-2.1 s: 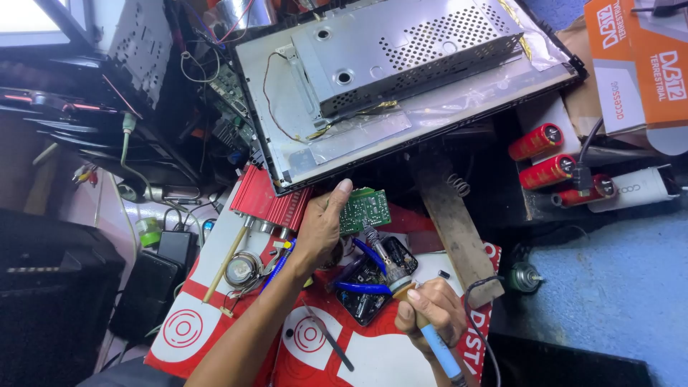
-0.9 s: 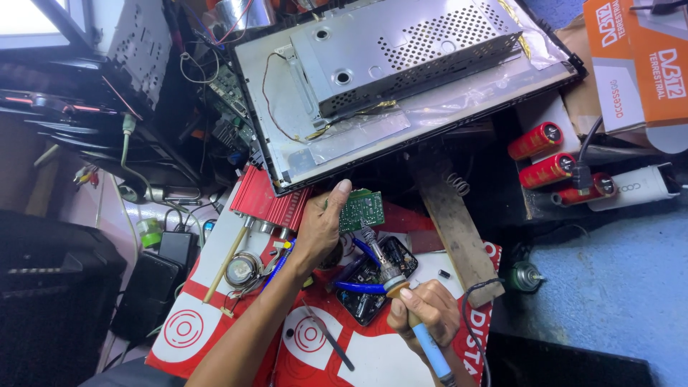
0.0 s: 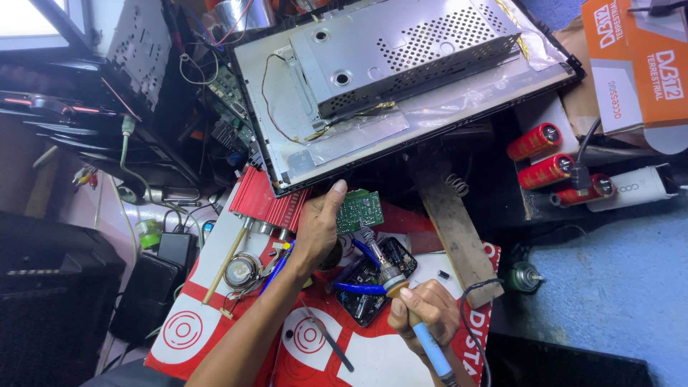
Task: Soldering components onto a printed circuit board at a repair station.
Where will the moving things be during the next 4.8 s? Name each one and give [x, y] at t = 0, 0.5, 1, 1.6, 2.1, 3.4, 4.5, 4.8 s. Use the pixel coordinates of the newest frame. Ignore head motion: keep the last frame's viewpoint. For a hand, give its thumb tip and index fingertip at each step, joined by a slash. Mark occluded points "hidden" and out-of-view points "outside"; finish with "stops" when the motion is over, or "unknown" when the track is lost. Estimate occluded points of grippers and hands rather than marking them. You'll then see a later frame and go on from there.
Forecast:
small green and tan circuit board: [358, 211] [359, 211] [360, 211] [356, 212] [355, 212] [357, 213] [373, 238] [374, 244]
soldering iron with blue handle: [400, 291] [400, 289] [401, 289] [398, 291] [398, 290] [403, 290] [427, 244] [416, 242]
left hand: [343, 185]/[320, 217] [346, 187]/[323, 216] [346, 186]/[323, 219] [342, 185]/[321, 217] [342, 186]/[321, 216] [345, 186]/[320, 215] [372, 203]/[386, 231] [377, 208]/[361, 246]
right hand: [397, 300]/[401, 297] [398, 296]/[403, 294] [399, 296]/[404, 295] [396, 298]/[400, 293] [394, 298]/[399, 292] [403, 299]/[406, 295] [372, 271]/[410, 258] [374, 268]/[404, 257]

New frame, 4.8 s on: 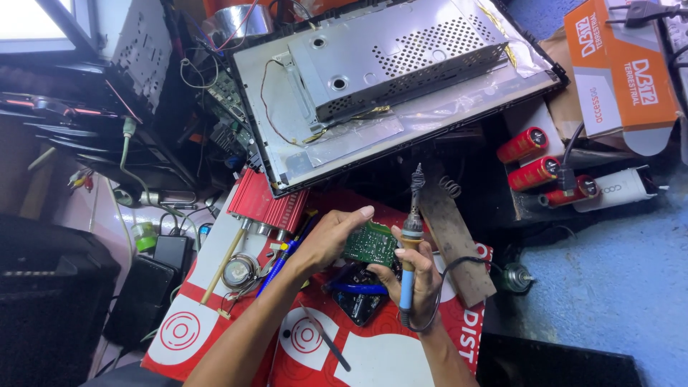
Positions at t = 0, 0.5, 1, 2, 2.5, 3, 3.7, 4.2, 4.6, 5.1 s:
small green and tan circuit board: [370, 244] [380, 241] [388, 239] [389, 245] [397, 244] [395, 242] [376, 229] [371, 223] [375, 228] [376, 237]
soldering iron with blue handle: [411, 242] [429, 244] [428, 240] [426, 244] [436, 246] [435, 245] [434, 232] [425, 228] stops
left hand: [373, 208]/[357, 246] [361, 199]/[384, 228] [368, 250]/[389, 250] [374, 265]/[382, 261] [380, 274]/[374, 274] [378, 268]/[372, 269] [366, 210]/[382, 215] [356, 211]/[372, 202] [361, 228]/[376, 214] [369, 243]/[378, 227]
right hand: [369, 268]/[399, 256] [384, 268]/[415, 261] [387, 265]/[413, 261] [389, 273]/[414, 268] [398, 273]/[422, 270] [394, 270]/[421, 269] [381, 254]/[418, 252] [380, 235]/[407, 245] stops

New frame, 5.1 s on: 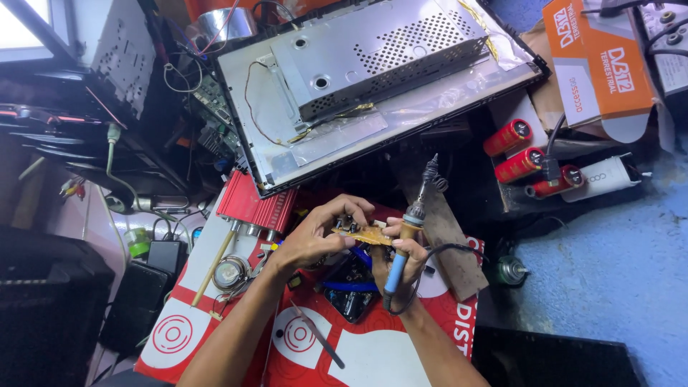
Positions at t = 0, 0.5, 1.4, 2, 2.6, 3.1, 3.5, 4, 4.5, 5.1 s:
left hand: [355, 241]/[364, 224] [359, 243]/[366, 211] [358, 247]/[362, 213] [360, 249]/[362, 212] [362, 248]/[363, 213] [361, 247]/[361, 214] [352, 242]/[359, 220] [346, 234]/[360, 212] [345, 235]/[359, 217] [344, 230]/[359, 212]
right hand: [370, 234]/[393, 246] [370, 237]/[397, 251] [375, 239]/[403, 245] [372, 254]/[400, 247] [369, 255]/[401, 247] [368, 255]/[401, 247] [363, 254]/[399, 246] [356, 255]/[393, 250] stops

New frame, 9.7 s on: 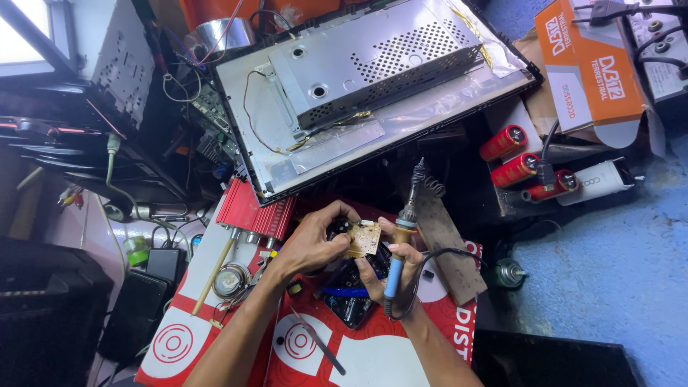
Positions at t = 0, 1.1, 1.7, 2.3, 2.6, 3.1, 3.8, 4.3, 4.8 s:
small green and tan circuit board: [360, 238] [361, 238] [360, 237] [369, 236] [374, 236] stops
left hand: [347, 236]/[357, 219] [346, 238]/[358, 220] [347, 239]/[357, 220] [365, 236]/[365, 220] [368, 240]/[369, 232] [370, 245]/[374, 239] [369, 246]/[376, 241] stops
right hand: [357, 258]/[390, 252] [352, 256]/[390, 249] [352, 257]/[390, 250] [357, 255]/[397, 250] [363, 254]/[402, 250] stops

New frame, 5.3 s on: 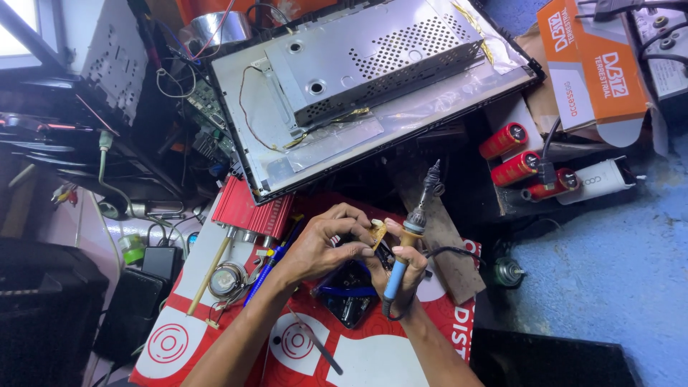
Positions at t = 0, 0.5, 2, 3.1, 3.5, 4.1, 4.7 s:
small green and tan circuit board: [376, 234] [376, 234] [362, 236] [363, 237] [363, 238] [363, 238] [373, 230]
left hand: [371, 250]/[371, 244] [372, 250]/[371, 243] [342, 219]/[357, 208] [346, 223]/[360, 211] [346, 225]/[362, 214] [346, 228]/[362, 215] [355, 225]/[356, 212]
right hand: [362, 247]/[397, 250] [360, 250]/[397, 249] [357, 255]/[400, 248] [355, 255]/[399, 249] [353, 257]/[398, 248] [352, 259]/[396, 249] [358, 250]/[404, 250]

